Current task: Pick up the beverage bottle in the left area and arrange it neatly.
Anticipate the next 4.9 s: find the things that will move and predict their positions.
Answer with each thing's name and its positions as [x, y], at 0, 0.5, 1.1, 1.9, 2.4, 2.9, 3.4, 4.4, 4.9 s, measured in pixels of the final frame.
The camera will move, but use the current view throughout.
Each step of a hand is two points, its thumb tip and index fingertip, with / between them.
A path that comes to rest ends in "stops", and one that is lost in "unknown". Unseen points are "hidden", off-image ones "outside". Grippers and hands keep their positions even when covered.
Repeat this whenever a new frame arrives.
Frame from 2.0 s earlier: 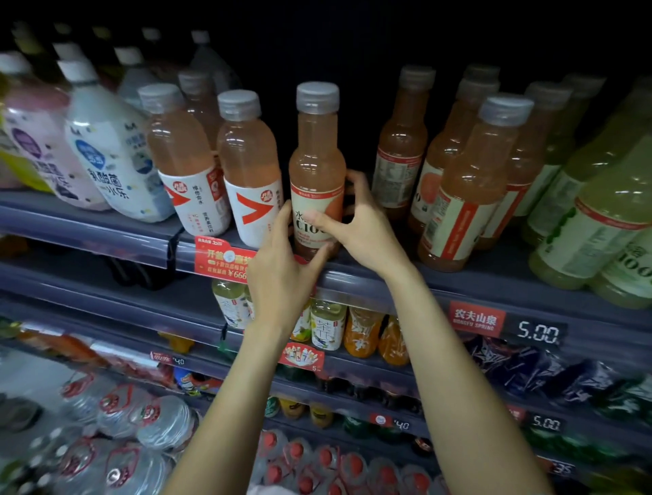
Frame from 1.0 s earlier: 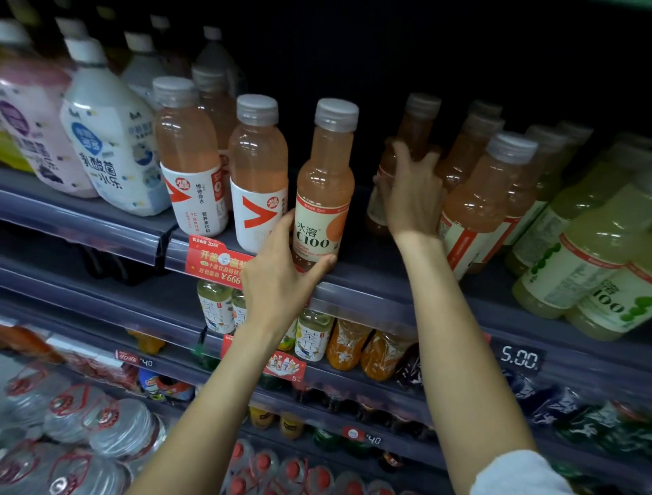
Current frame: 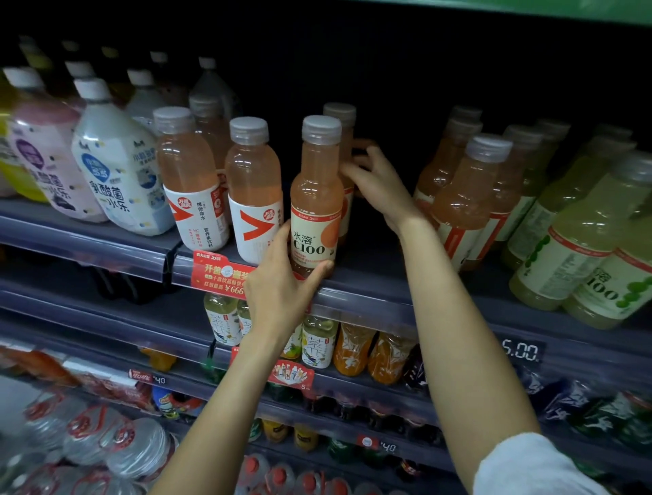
orange C100 drink bottle: [464, 207] [464, 207] [464, 207] [427, 214] [397, 213] [383, 210] stops
orange C100 drink bottle: [438, 179] [438, 179] [438, 179] [438, 179] [438, 179] [438, 179] [438, 179] [404, 189] [405, 182]
left hand: [330, 257]/[293, 218] [331, 256]/[293, 218] [317, 264]/[287, 226] [418, 286]/[395, 225] [405, 269]/[364, 216] [394, 273]/[351, 217] [388, 271]/[347, 217] stops
right hand: [334, 162]/[344, 145] [330, 160]/[340, 144] [381, 218]/[387, 192] [436, 225]/[461, 184] [387, 225]/[418, 185] [372, 221]/[405, 183] [471, 169]/[485, 161] [394, 165]/[400, 141] [493, 200]/[496, 179]

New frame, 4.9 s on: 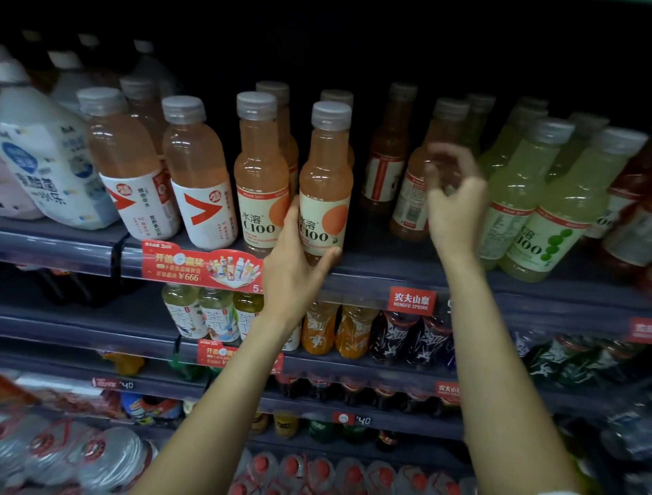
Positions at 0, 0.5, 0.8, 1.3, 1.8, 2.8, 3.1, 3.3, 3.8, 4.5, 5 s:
orange C100 drink bottle: [424, 173] [429, 175] [401, 192] [392, 191] [392, 192] [403, 184] [406, 186] [405, 186] [404, 186] [401, 189] [400, 190]
orange C100 drink bottle: [387, 153] [387, 153] [387, 153] [387, 153] [387, 153] [387, 153] [387, 153] [387, 146] [399, 163] [397, 171] [395, 170]
left hand: [337, 246]/[295, 197] [337, 242]/[293, 199] [336, 243]/[293, 198] [336, 243]/[293, 199] [336, 245]/[293, 201] [403, 239]/[360, 188] stops
right hand: [428, 170]/[430, 150] [404, 177]/[458, 132] [389, 203]/[428, 141] [354, 208]/[424, 154] [385, 213]/[394, 172] [417, 209]/[413, 178] [400, 188]/[418, 160] [377, 163]/[414, 133] [401, 165]/[420, 142] [397, 154]/[405, 146] [395, 156]/[403, 146]

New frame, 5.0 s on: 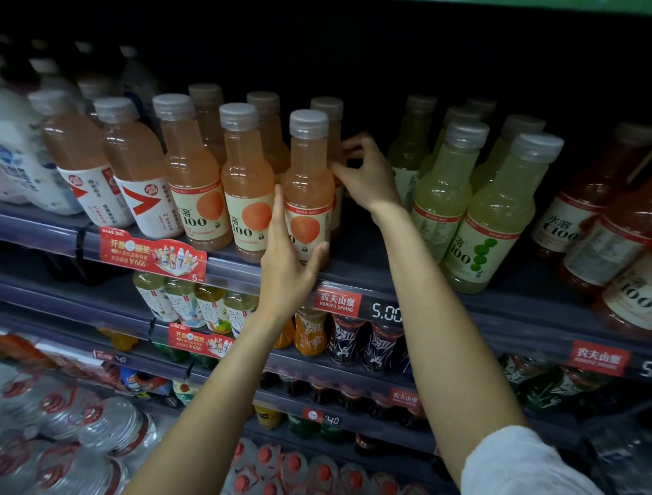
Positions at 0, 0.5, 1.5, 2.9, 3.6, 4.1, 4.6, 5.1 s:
green C100 drink bottle: [442, 198] [442, 198] [434, 205] [408, 198] [380, 199] [374, 200] stops
green C100 drink bottle: [433, 163] [433, 163] [433, 163] [433, 163] [433, 163] [433, 163] [433, 163] [422, 181]
left hand: [324, 239]/[276, 188] [324, 241]/[278, 186] [439, 252]/[404, 201] [402, 233]/[382, 188] [391, 243]/[355, 196] [386, 248]/[349, 204] stops
right hand: [326, 156]/[340, 147] [333, 153]/[344, 145] [472, 289]/[489, 264] [380, 247]/[426, 213] [367, 254]/[405, 221] [430, 246]/[436, 218] [434, 226]/[443, 196] [419, 160]/[460, 145]

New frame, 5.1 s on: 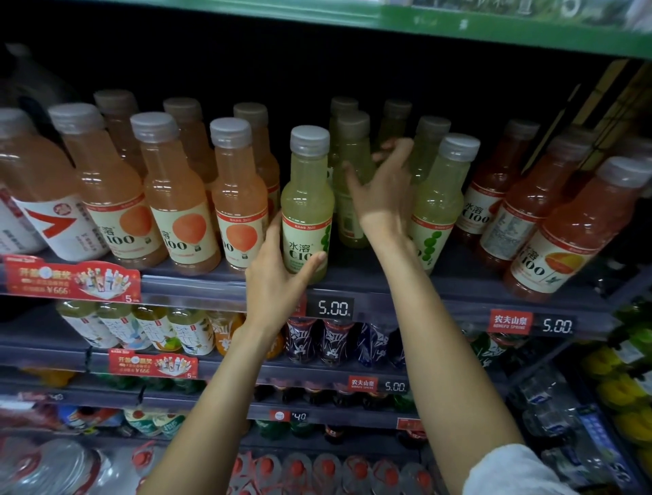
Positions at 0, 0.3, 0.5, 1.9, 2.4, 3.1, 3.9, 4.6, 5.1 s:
green C100 drink bottle: [352, 181] [354, 188] [349, 191] [326, 175] stops
green C100 drink bottle: [337, 138] [337, 138] [337, 138] [337, 138] [343, 155] [354, 195] [355, 206] [366, 213] [393, 210]
green C100 drink bottle: [437, 204] [437, 204] [437, 204] [437, 204] [437, 204] [437, 204] [437, 204] [437, 204] [461, 211]
left hand: [325, 248]/[284, 210] [325, 247]/[284, 209] [324, 249]/[282, 209] [324, 249]/[284, 211] [323, 249]/[284, 210] [323, 248]/[284, 210] [323, 248]/[284, 207] [313, 254]/[289, 221] [390, 248]/[341, 192]
right hand: [346, 162]/[382, 146] [352, 162]/[372, 152] [332, 161]/[366, 149] [353, 160]/[362, 151] [337, 156]/[349, 153] [350, 213]/[381, 156] [339, 193]/[405, 155] [361, 225]/[390, 161] [430, 222]/[466, 206]

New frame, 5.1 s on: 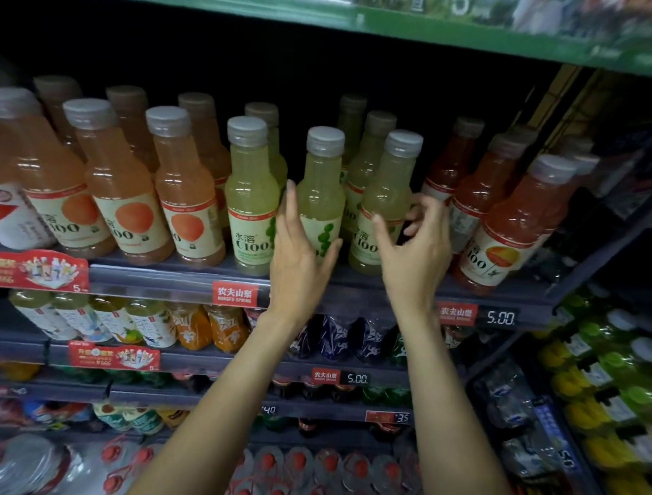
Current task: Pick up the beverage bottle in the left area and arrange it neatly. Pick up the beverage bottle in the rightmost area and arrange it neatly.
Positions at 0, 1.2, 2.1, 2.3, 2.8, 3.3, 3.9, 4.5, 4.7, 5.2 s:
green C100 drink bottle: [348, 143] [348, 143] [344, 164] [343, 172] [340, 176] stops
green C100 drink bottle: [385, 202] [413, 193] [413, 193] [413, 193] [413, 193] [413, 193] [412, 193] [375, 208] [375, 207] [383, 208]
left hand: [337, 240]/[285, 184] [337, 237]/[286, 183] [335, 238]/[285, 184] [333, 237]/[285, 186] [333, 238]/[285, 183] [332, 238]/[282, 186] [314, 244]/[289, 211] [330, 248]/[312, 216] [368, 235]/[354, 194] [389, 228]/[374, 171]
right hand: [372, 215]/[407, 200] [348, 222]/[360, 190] [324, 194]/[351, 177] [327, 186]/[344, 173] [332, 187]/[331, 167] [340, 192]/[339, 173] [385, 224]/[428, 199] [367, 252]/[382, 207] [365, 250]/[383, 208] [425, 206]/[426, 180]

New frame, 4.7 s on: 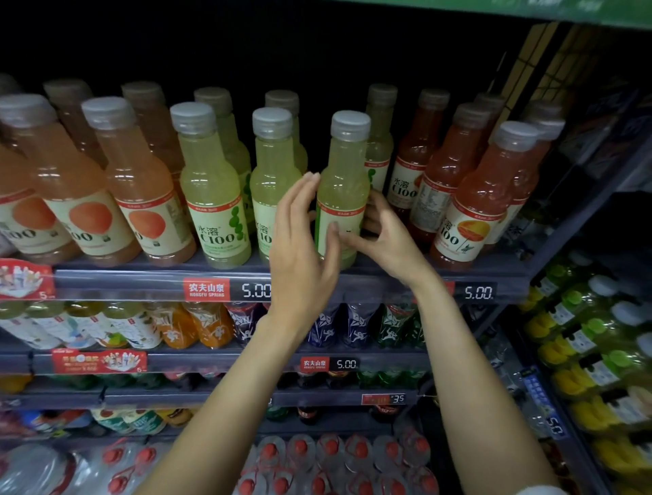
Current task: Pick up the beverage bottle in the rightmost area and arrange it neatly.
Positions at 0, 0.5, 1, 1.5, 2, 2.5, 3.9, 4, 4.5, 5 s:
green C100 drink bottle: [377, 148] [377, 148] [382, 151] [368, 162] [363, 166] [328, 150] stops
red C100 drink bottle: [523, 184] [523, 184] [523, 184] [523, 184] [523, 184] [523, 184] [508, 188] [507, 185] [545, 200] [549, 203]
left hand: [331, 218]/[312, 177] [356, 210]/[333, 151] [356, 208]/[329, 150] [357, 210]/[333, 155] [360, 209]/[334, 151] [359, 221]/[345, 183] [442, 204]/[433, 159] [455, 210]/[463, 171] [506, 200]/[494, 159] [499, 215]/[516, 192]
right hand: [334, 235]/[351, 190] [394, 185]/[394, 158] [357, 163]/[386, 142] [358, 165]/[361, 138] [353, 161]/[351, 137] [393, 198]/[404, 172] [482, 199]/[547, 176] [475, 192]/[553, 166] [518, 208]/[597, 179] [533, 198]/[600, 179]

